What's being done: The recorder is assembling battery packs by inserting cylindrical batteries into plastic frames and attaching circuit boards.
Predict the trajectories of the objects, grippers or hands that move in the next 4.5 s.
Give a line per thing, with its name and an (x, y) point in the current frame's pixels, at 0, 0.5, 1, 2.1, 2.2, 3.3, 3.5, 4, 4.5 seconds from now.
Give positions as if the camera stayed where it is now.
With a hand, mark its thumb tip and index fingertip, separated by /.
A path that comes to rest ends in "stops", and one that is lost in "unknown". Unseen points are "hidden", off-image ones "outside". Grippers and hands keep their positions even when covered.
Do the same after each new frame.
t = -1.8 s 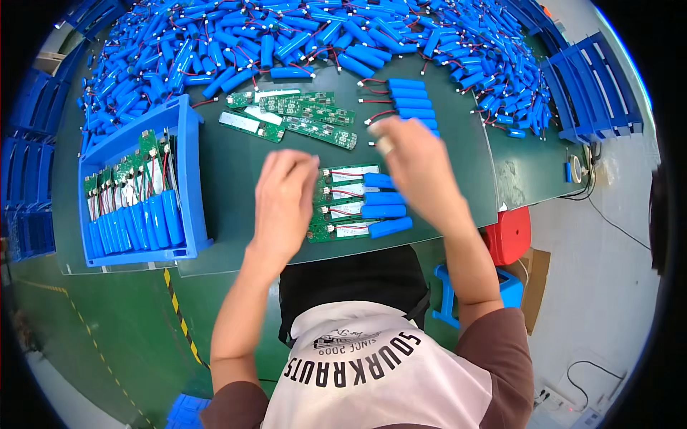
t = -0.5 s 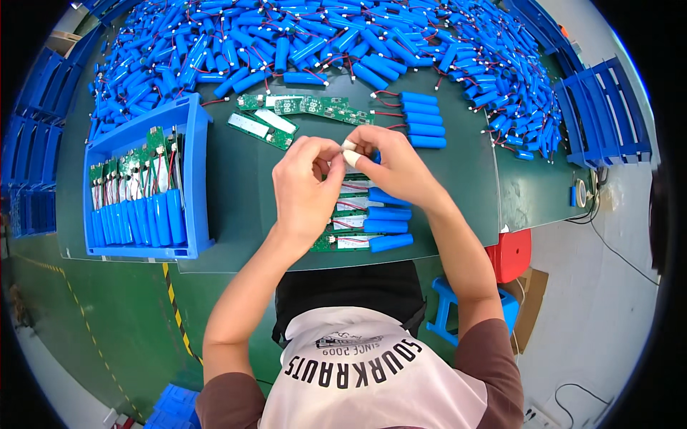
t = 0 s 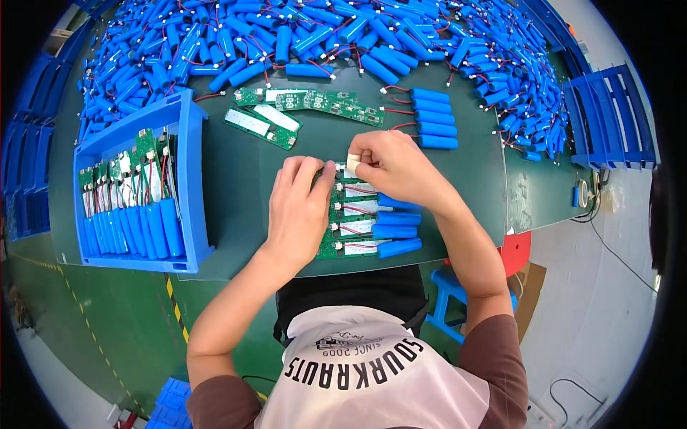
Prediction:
green circuit board with white strip: (354, 110) (354, 110) (354, 110) (356, 153) (353, 154) (337, 164) (338, 161) (351, 161) (351, 161)
green circuit board with white strip: (306, 101) (306, 101) (306, 101) (306, 101) (306, 101) (306, 101) (306, 101) (340, 91) (367, 150)
blue cylindrical battery with wire: (392, 169) (398, 176) (404, 184) stops
blue cylindrical battery with wire: (438, 143) (438, 143) hidden (419, 147) (420, 142) (410, 156) (408, 160) (403, 173) (403, 173)
blue cylindrical battery with wire: (438, 130) (438, 130) (438, 130) (438, 130) (438, 130) (438, 130) (438, 130) (422, 133) (405, 137)
left hand: (326, 188)/(331, 165) (329, 189)/(334, 171) (319, 153)/(330, 134) (341, 143)/(337, 124) (323, 149)/(323, 133) (324, 177)/(328, 151) (319, 173)/(325, 149) (324, 96)/(332, 83) (361, 136)/(365, 127)
right hand: (358, 166)/(361, 162) (358, 176)/(355, 165) (398, 130)/(399, 119) (382, 138)/(385, 131) (379, 132)/(381, 126) (347, 154)/(345, 147) (358, 152)/(351, 141) (400, 121)/(403, 114) (381, 134)/(381, 127)

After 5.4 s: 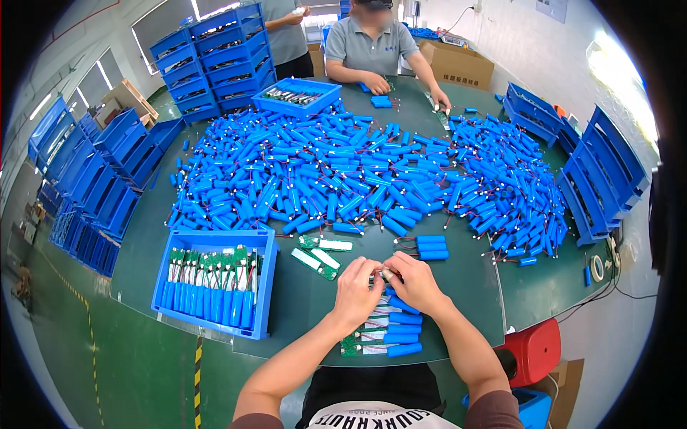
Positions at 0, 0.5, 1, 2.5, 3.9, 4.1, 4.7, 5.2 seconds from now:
green circuit board with white strip: (328, 245) (328, 245) (328, 245) (328, 245) (382, 256) (368, 255) (364, 259) (361, 262)
blue cylindrical battery with wire: (434, 255) (434, 255) (434, 255) (434, 255) (411, 260) hidden hidden hidden
left hand: (379, 274)/(379, 264) (363, 281)/(371, 271) (355, 283)/(360, 268) (355, 288)/(362, 273) (379, 253)/(382, 241) (350, 256)/(356, 245) (354, 274)/(360, 263) (357, 279)/(360, 263)
right hand: (387, 274)/(388, 268) (391, 268)/(390, 263) (392, 268)/(391, 263) (377, 273)/(372, 268) (391, 257)/(391, 248) (383, 247)/(385, 243) (374, 262)/(377, 259) (374, 264)/(376, 260)

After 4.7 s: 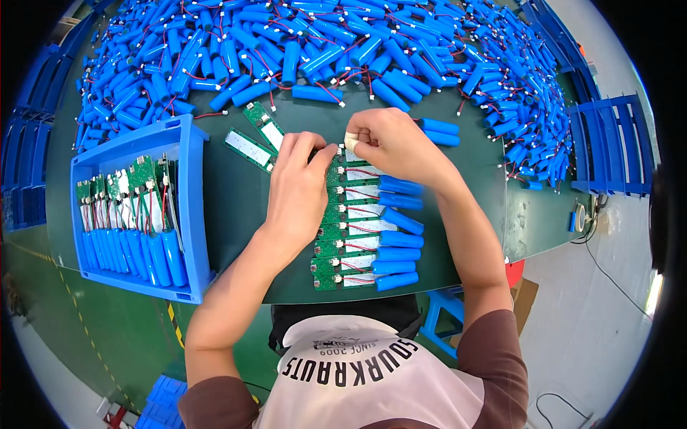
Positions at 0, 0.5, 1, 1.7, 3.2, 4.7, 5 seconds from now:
green circuit board with white strip: (266, 129) (266, 129) (266, 129) (266, 129) (266, 129) (278, 144) (270, 142)
left hand: (323, 163)/(333, 147) (328, 170)/(332, 148) (329, 168)/(333, 150) (332, 161)/(334, 155) (328, 161)/(331, 151) (265, 130)/(283, 119) (249, 131)/(259, 119)
right hand: (353, 145)/(356, 140) (353, 149)/(356, 142) (352, 150)/(356, 147) (350, 146)/(351, 143) (403, 129)/(403, 124) (404, 125)/(400, 113) (402, 125)/(400, 115)

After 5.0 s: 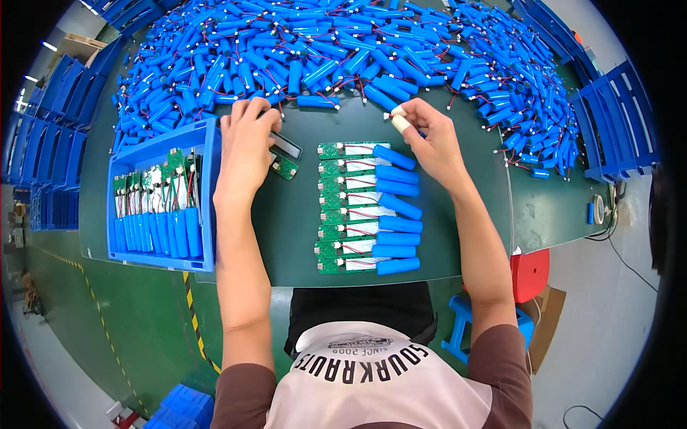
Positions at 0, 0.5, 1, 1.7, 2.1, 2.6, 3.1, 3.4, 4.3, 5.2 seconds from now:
green circuit board with white strip: (281, 143) (352, 130) (341, 136) (342, 141) (339, 140) (345, 139) stops
blue cylindrical battery with wire: (422, 133) (420, 137) hidden hidden hidden (387, 144) stops
left hand: (266, 137)/(273, 126) (340, 121)/(344, 113) (325, 146)/(330, 132) (332, 155)/(335, 139) (330, 147)/(334, 136) (298, 104)/(298, 87) unknown
right hand: (397, 123)/(395, 115) (392, 127)/(392, 120) (356, 132)/(355, 125) (353, 134)/(353, 129) (348, 133)/(347, 128) (330, 282)/(333, 278) (211, 340)/(198, 347) (218, 344)/(204, 351) (214, 340)/(204, 351) (218, 368)/(223, 411)

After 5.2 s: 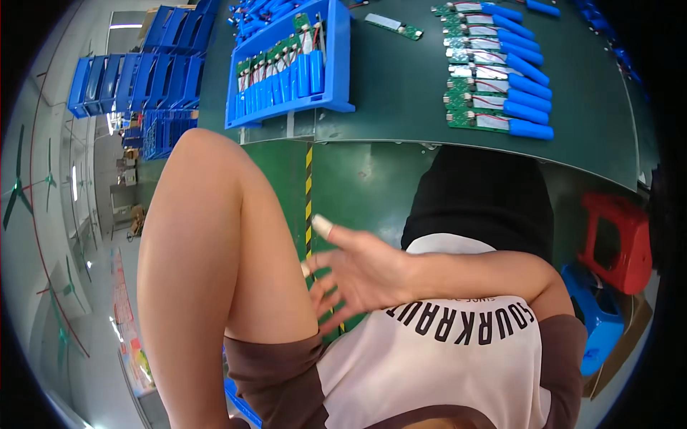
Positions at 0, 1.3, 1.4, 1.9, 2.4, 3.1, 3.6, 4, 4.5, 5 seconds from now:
green circuit board with white strip: (393, 26) (393, 26) (393, 26) (393, 26) (393, 26) (393, 26) (393, 26) (390, 29) outside outside
right hand: (309, 220)/(295, 284) (356, 149)/(298, 205) (342, 171)/(296, 220) (305, 241)/(288, 282) (389, 242)/(365, 266) (407, 192)/(379, 227) (570, 66)/(566, 59) (517, 12)/(509, 5) outside (514, 5)/(515, 0)

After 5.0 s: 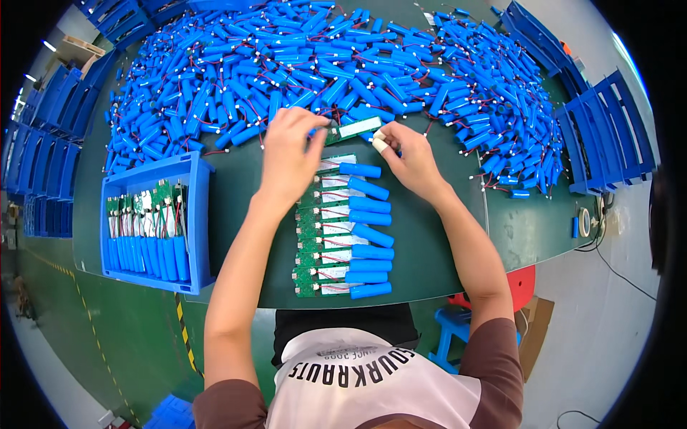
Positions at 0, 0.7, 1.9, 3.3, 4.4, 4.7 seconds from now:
green circuit board with blue battery attached: (343, 290) (343, 290) (343, 290) (298, 284) (285, 263) (282, 263)
green circuit board with blue battery attached: (341, 273) (341, 273) (341, 273) (300, 270) (293, 250) (291, 251)
green circuit board with blue battery attached: (345, 258) (345, 258) (345, 258) (301, 253) (302, 235) (302, 235)
green circuit board with blue battery attached: (346, 243) (346, 243) (346, 243) (301, 243) (314, 228) (317, 230)
green circuit board with white strip: (328, 228) (328, 228) (328, 228) (304, 232) (321, 218) (326, 218)
green circuit board with white strip: (328, 213) (328, 213) (328, 213) (316, 223) (333, 213) (338, 214)
green circuit board with white strip: (330, 197) (330, 197) (330, 197) (324, 210) (348, 209) (351, 210)
green circuit board with white strip: (332, 182) (332, 182) (332, 182) (330, 196) (358, 199) (362, 201)
green circuit board with white strip: (333, 164) (333, 164) (333, 164) (331, 180) (367, 186) (370, 187)
green circuit board with white strip: (351, 130) (322, 144) (312, 160) (336, 165) (388, 189) (386, 187)
blue cylindrical battery with wire: (371, 235) (371, 235) (371, 235) (372, 248) (358, 244) (352, 255)
blue cylindrical battery with wire: (370, 218) (370, 218) (370, 218) (369, 233) (373, 249) (362, 251)
blue cylindrical battery with wire: (369, 205) (369, 205) (369, 205) hidden hidden (375, 232)
blue cylindrical battery with wire: (396, 150) (388, 147) hidden (365, 181) hidden hidden
left hand: (322, 131)/(324, 120) (308, 148)/(305, 134) (310, 175)/(312, 157) (373, 268)/(370, 225) (362, 261)/(339, 231) (358, 258)/(335, 227)
right hand: (377, 144)/(381, 137) (372, 141)/(372, 134) (328, 152)/(330, 149) (355, 184)/(348, 166) (354, 248)/(357, 215) (370, 252)/(363, 210)

